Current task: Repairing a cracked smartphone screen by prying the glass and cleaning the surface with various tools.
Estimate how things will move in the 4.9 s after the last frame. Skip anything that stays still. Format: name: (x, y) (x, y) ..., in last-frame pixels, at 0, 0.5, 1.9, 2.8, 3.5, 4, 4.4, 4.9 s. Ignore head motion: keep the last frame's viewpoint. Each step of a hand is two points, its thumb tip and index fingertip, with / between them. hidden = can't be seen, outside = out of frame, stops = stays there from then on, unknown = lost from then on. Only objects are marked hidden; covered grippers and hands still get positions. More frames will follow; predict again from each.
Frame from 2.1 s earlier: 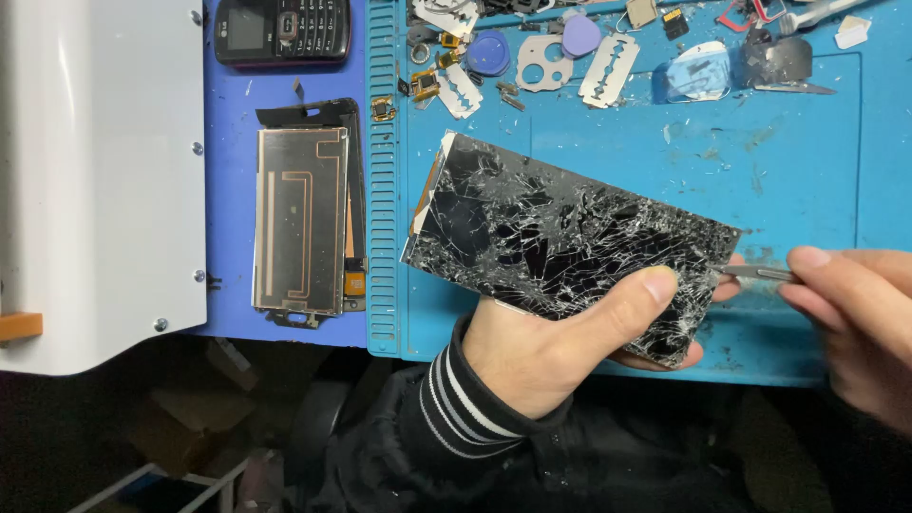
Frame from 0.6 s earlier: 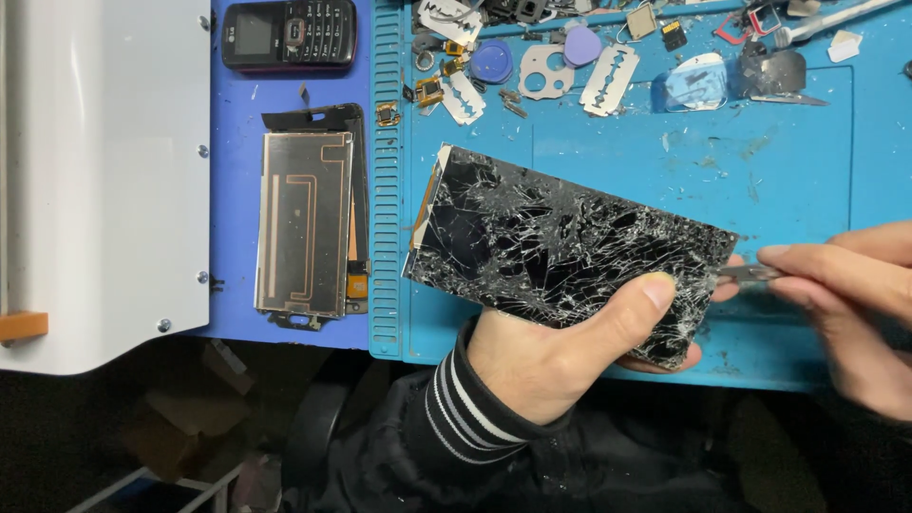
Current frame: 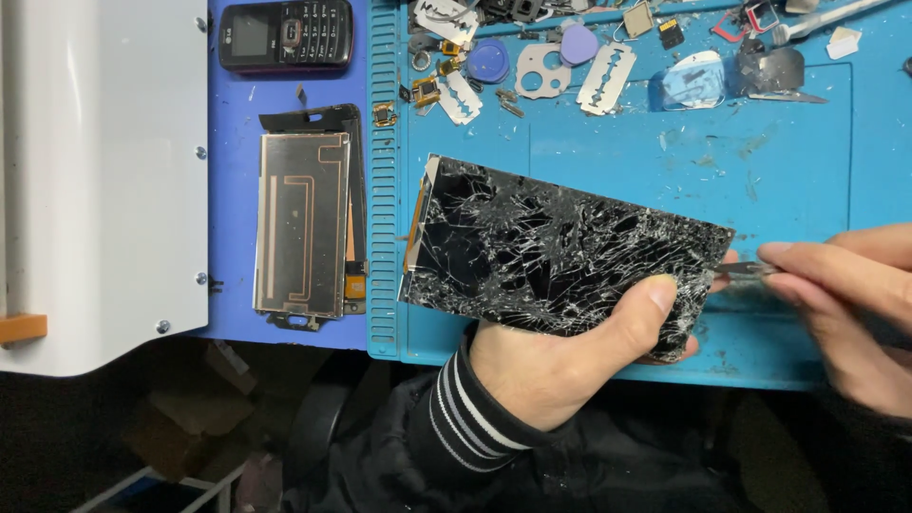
shattered black smartphone screen: (564, 258) (568, 256) (552, 249) (550, 255) (550, 258) (549, 242) (558, 240) (551, 246)
metal scalpel: (770, 269) (767, 271) (832, 195) (756, 244) (774, 207) (825, 224) (764, 260) (782, 259)
left hand: (659, 301)/(673, 275) (655, 300)/(668, 274) (653, 278)/(678, 215) (651, 273)/(674, 206) (660, 270)/(670, 207) (659, 257)/(682, 190) (666, 270)/(687, 223) (656, 278)/(671, 228)
right hand: (785, 290)/(787, 252) (792, 285)/(777, 265) (815, 236)/(836, 174) (783, 296)/(756, 252) (824, 266)/(782, 209) (874, 250)/(861, 214) (853, 322)/(789, 261) (831, 304)/(785, 282)

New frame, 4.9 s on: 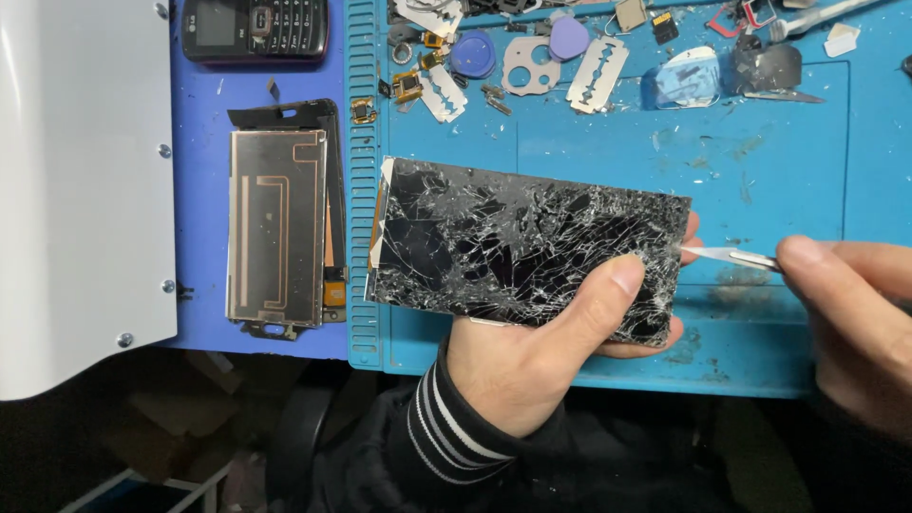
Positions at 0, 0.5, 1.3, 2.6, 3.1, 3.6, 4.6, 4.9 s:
shattered black smartphone screen: (529, 249) (536, 251) (539, 249) (556, 261) (539, 259) (539, 257) (541, 252) (534, 253)
metal scalpel: (762, 261) (768, 269) (760, 265) (738, 264) (748, 270) (744, 274) (745, 266) (780, 261)
left hand: (630, 285)/(647, 234) (637, 294)/(654, 271) (639, 287)/(659, 247) (660, 298)/(695, 247) (636, 297)/(657, 238) (635, 301)/(658, 255) (637, 290)/(665, 247) (625, 285)/(658, 230)
right hand: (808, 306)/(765, 284) (797, 353)/(779, 282) (790, 320)/(758, 294) (788, 362)/(750, 268) (797, 339)/(766, 267) (795, 368)/(756, 275) (820, 349)/(761, 262) (800, 354)/(783, 284)

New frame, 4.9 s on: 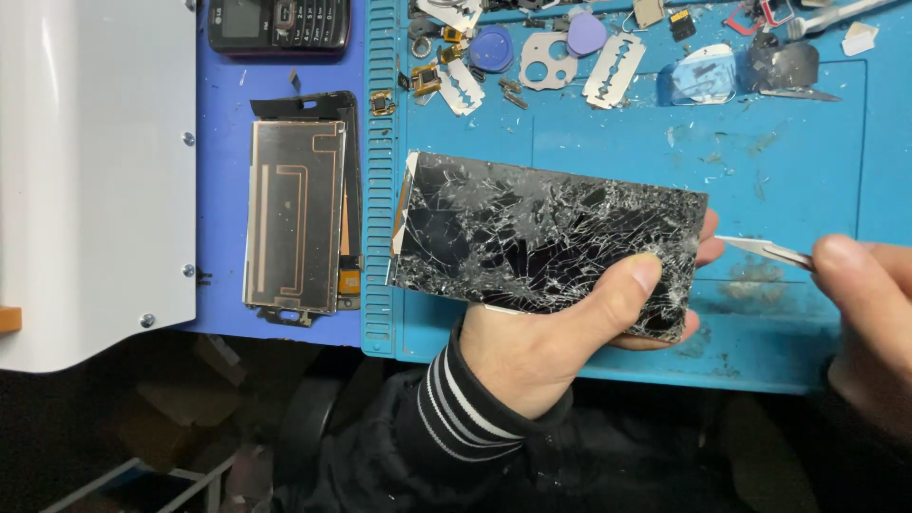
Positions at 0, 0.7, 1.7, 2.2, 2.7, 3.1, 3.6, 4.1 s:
shattered black smartphone screen: (550, 244) (557, 244) (563, 248) (570, 247) (581, 250) (571, 248) stops
metal scalpel: (795, 258) (768, 269) (788, 278) (779, 278) (770, 291) (824, 273) (773, 282) (771, 279)
left hand: (644, 275)/(676, 222) (655, 284)/(686, 235) (664, 294)/(693, 238) (625, 282)/(679, 276) (679, 348)/(706, 284) (669, 334)/(710, 256) (675, 336)/(702, 253) (673, 349)/(701, 271)
right hand: (814, 351)/(798, 280) (806, 337)/(786, 264) (832, 290)/(825, 255) (803, 304)/(814, 263) (801, 313)/(801, 274) (849, 291)/(842, 251) (796, 308)/(809, 266) (794, 310)/(806, 264)

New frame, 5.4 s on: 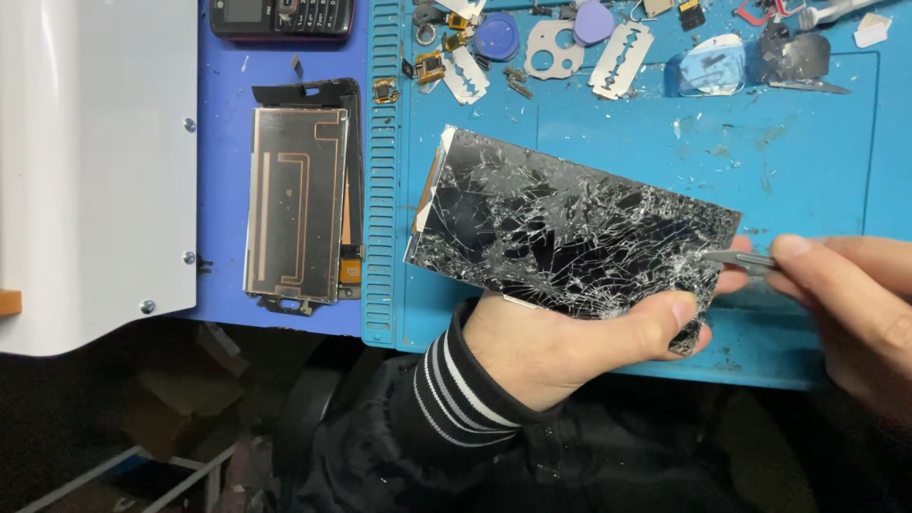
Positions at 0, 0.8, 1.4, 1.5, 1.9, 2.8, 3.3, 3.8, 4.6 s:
metal scalpel: (762, 262) (785, 237) (783, 217) (814, 207) (764, 248) (770, 261) (759, 260) stops
left hand: (666, 323)/(703, 244) (672, 311)/(704, 248) (664, 313)/(690, 242) (656, 316)/(696, 226) (675, 323)/(702, 255) (668, 327)/(699, 257) (670, 307)/(700, 247) (663, 305)/(707, 254) (659, 313)/(703, 225)
right hand: (788, 307)/(790, 246) (803, 269)/(815, 236) (809, 275)/(809, 224) (833, 235)/(842, 197) (795, 264)/(803, 228) (792, 287)/(815, 251) (781, 285)/(792, 249) (792, 323)/(772, 249) (794, 335)/(768, 256)

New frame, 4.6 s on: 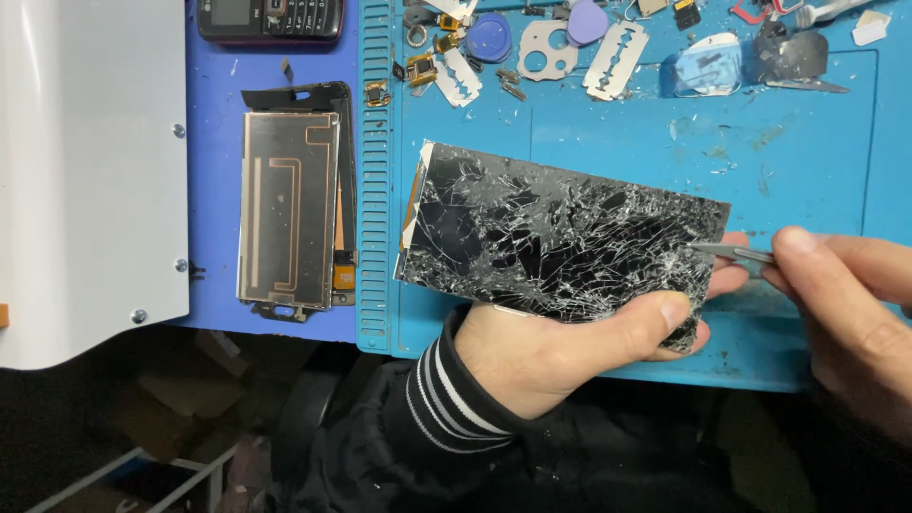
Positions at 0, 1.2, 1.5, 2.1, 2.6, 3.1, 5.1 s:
shattered black smartphone screen: (561, 245) (568, 246) (564, 241) (567, 243) (560, 243) (557, 241) (626, 197)
metal scalpel: (762, 256) (762, 253) (758, 248) (787, 228) (779, 250) (786, 243) (771, 299)
left hand: (659, 320)/(705, 229) (673, 317)/(710, 251) (653, 298)/(711, 224) (672, 318)/(716, 245) (668, 315)/(707, 235) (668, 311)/(702, 225) (698, 266)/(693, 271)
right hand: (797, 338)/(771, 258) (793, 299)/(779, 244) (786, 334)/(768, 251) (803, 252)/(808, 218) (796, 287)/(797, 237) (827, 266)/(827, 224) (778, 372)/(786, 281)

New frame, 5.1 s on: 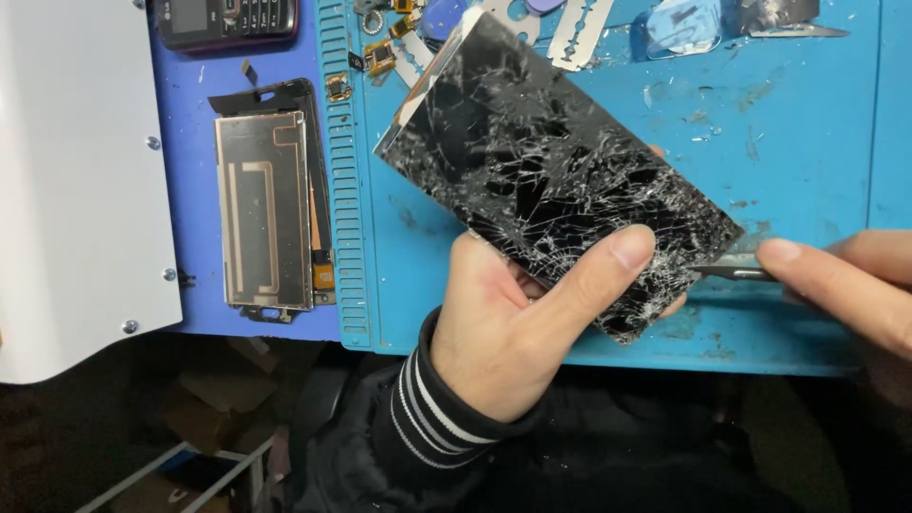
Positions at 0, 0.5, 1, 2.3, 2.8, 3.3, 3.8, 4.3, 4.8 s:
shattered black smartphone screen: (559, 181) (565, 196) (573, 200) (556, 196) (565, 199) (574, 204) (574, 211) (565, 203) (573, 202)
metal scalpel: (762, 274) (746, 282) (729, 286) (751, 290) (748, 292) (738, 295) (762, 289) (749, 297) (733, 296)
left hand: (635, 248)/(637, 253) (624, 263)/(640, 231) (637, 269)/(650, 274) (634, 279)/(649, 238) (634, 285)/(653, 259) (641, 288)/(660, 284) (627, 277)/(649, 249) (629, 280)/(646, 292) (635, 282)/(661, 280)
right hand: (777, 352)/(775, 254) (790, 339)/(766, 273) (811, 362)/(746, 294) (787, 326)/(779, 292) (769, 336)/(771, 288) (761, 342)/(757, 295) (805, 389)/(775, 295) (776, 353)/(774, 294) (779, 383)/(746, 300)

